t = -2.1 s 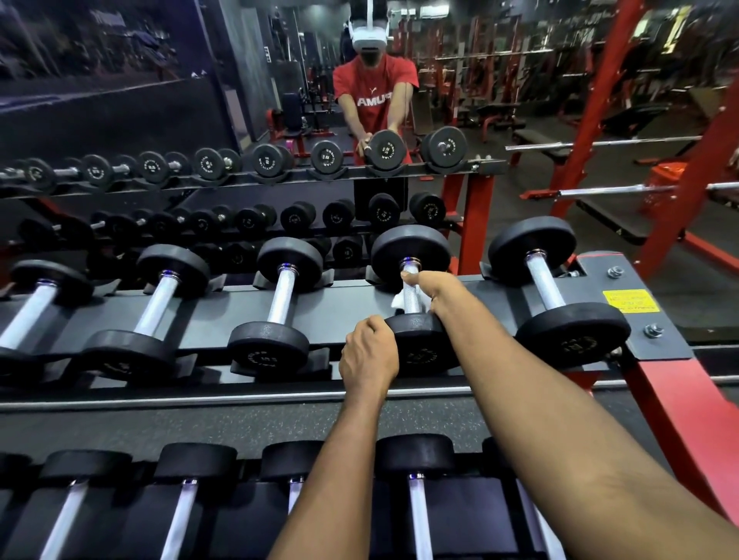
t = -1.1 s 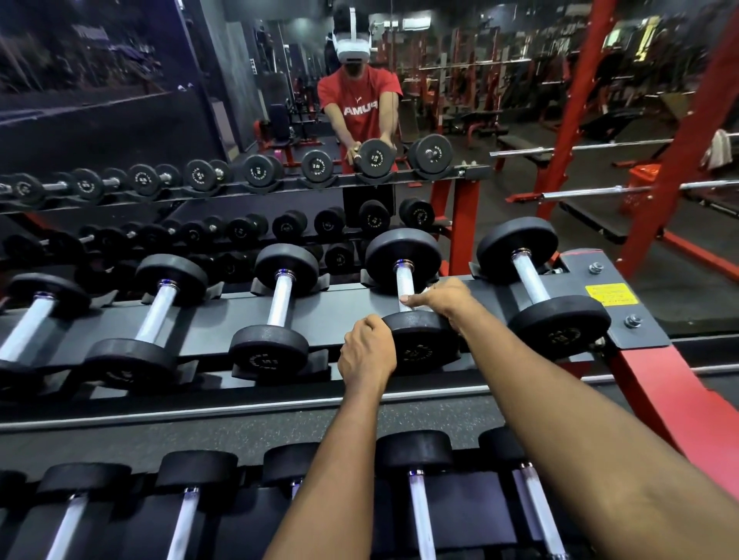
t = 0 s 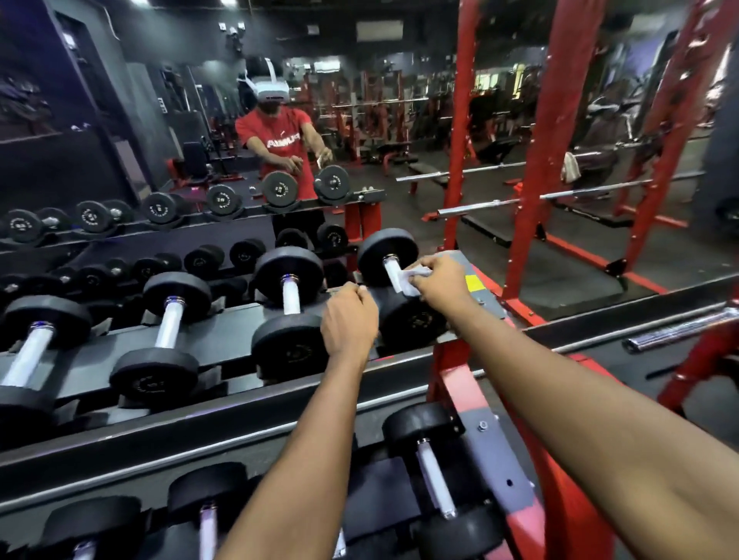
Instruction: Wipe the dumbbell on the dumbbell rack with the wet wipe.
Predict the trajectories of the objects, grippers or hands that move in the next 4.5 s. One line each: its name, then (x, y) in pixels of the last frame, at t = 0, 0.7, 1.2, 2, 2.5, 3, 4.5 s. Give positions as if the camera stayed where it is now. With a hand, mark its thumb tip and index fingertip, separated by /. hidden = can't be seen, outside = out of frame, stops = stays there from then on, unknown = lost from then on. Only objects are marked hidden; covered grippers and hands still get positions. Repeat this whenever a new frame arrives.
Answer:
left hand: (358, 286)/(358, 298) (385, 285)/(384, 311) (384, 289)/(387, 314) (381, 296)/(392, 314) (385, 291)/(392, 314) (377, 300)/(385, 313) (378, 299)/(384, 310)
right hand: (415, 282)/(408, 283) (424, 278)/(424, 278) (419, 281)/(422, 282) (424, 281)/(420, 287) (422, 288)/(417, 294) (433, 272)/(422, 264) (410, 283)/(413, 294)

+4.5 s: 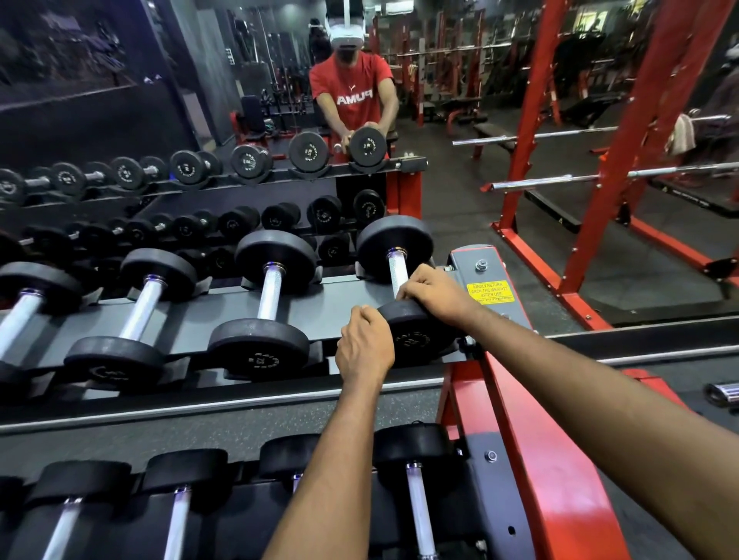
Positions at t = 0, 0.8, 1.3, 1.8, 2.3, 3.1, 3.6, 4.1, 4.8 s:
right hand: (406, 292)/(409, 306) (401, 280)/(414, 300) (389, 281)/(412, 302) (389, 284)/(413, 302) (395, 286)/(424, 301) (406, 305)/(406, 312) (413, 267)/(421, 299) (399, 274)/(418, 299) (381, 287)/(398, 306)

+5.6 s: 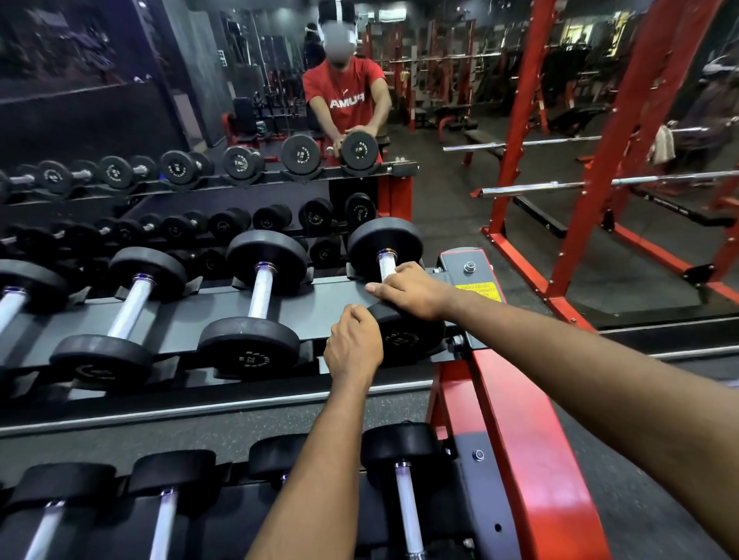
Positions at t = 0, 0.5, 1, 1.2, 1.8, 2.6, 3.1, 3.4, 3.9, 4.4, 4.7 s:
white wet wipe: hidden (383, 275) (385, 264) (383, 267) (387, 267) (390, 258) (384, 266) (385, 263) (383, 257) (382, 258) (399, 275)
right hand: (367, 290)/(394, 312) (375, 286)/(380, 291) (378, 291)/(374, 279) (379, 292)/(379, 294) (383, 289)/(386, 272) (377, 289)/(379, 257) (375, 292)/(384, 251) (379, 274)/(391, 267) (372, 263)/(380, 271) (372, 266)/(386, 271) (371, 260)/(378, 263)

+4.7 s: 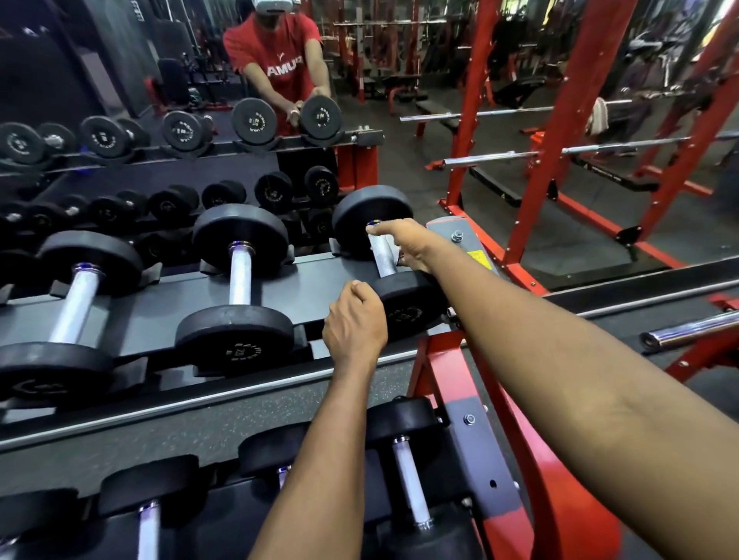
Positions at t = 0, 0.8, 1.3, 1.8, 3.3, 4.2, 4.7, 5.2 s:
white wet wipe: (394, 248) (400, 244) (394, 244) (382, 237) (389, 257) (385, 246) (397, 251) (392, 251)
left hand: (352, 286)/(365, 295) (356, 291)/(374, 310) stops
right hand: (364, 233)/(369, 237) (382, 223)/(384, 232) (383, 227)/(381, 233) (395, 240)/(391, 238) (405, 257)/(370, 259) (402, 261)/(372, 242) (390, 254)/(399, 259) (384, 240)/(381, 241)

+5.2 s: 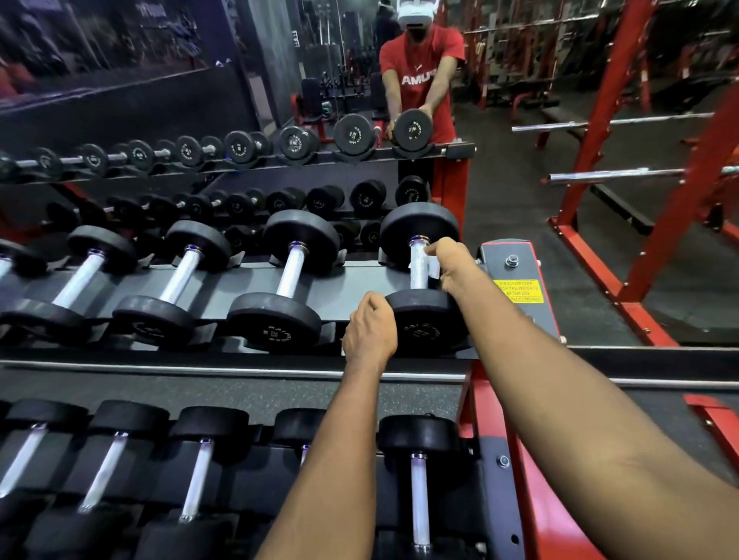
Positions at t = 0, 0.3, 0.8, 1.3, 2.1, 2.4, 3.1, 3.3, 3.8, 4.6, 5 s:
white wet wipe: (433, 267) (430, 265) (431, 265) (413, 283) (440, 277) (451, 275) (467, 418) (446, 485) (435, 530) stops
left hand: (369, 302)/(385, 318) (370, 298)/(387, 317) (370, 298)/(386, 318) (371, 298)/(387, 318) (368, 302)/(386, 318) (369, 292)/(370, 307) (375, 436)/(376, 446) (375, 481)/(374, 494) (388, 547)/(388, 556) (389, 547)/(386, 547) (388, 548)/(386, 548)
right hand: (423, 255)/(426, 255) (423, 247)/(418, 251) (420, 253)/(431, 255) (415, 277)/(426, 281) (418, 284)/(427, 291) (448, 285)/(446, 282) (471, 429)/(463, 424) (452, 496)/(450, 501) (435, 539)/(433, 522) (433, 542)/(428, 537) (430, 545)/(425, 542)

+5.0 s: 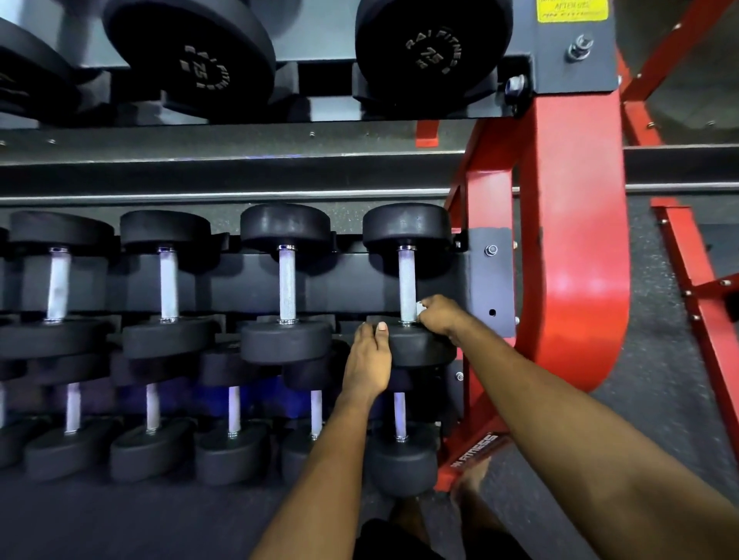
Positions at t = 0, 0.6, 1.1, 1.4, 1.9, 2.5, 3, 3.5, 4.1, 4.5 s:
white wet wipe: (420, 308) (421, 311) (417, 316) (397, 302) (383, 323) (395, 324) (399, 319) (400, 311) (401, 299) (408, 298)
left hand: (379, 324)/(376, 326) (378, 324)/(377, 329) (380, 324)/(376, 324) (379, 332)/(364, 324) stops
right hand: (420, 319)/(414, 318) (425, 322)/(421, 319) (426, 324)/(418, 320) (413, 312)/(398, 304) (397, 316)/(392, 315) (414, 318)/(400, 320) (408, 320)/(401, 314) (408, 308)/(395, 296) (420, 298)/(397, 281) (427, 313)/(412, 296)

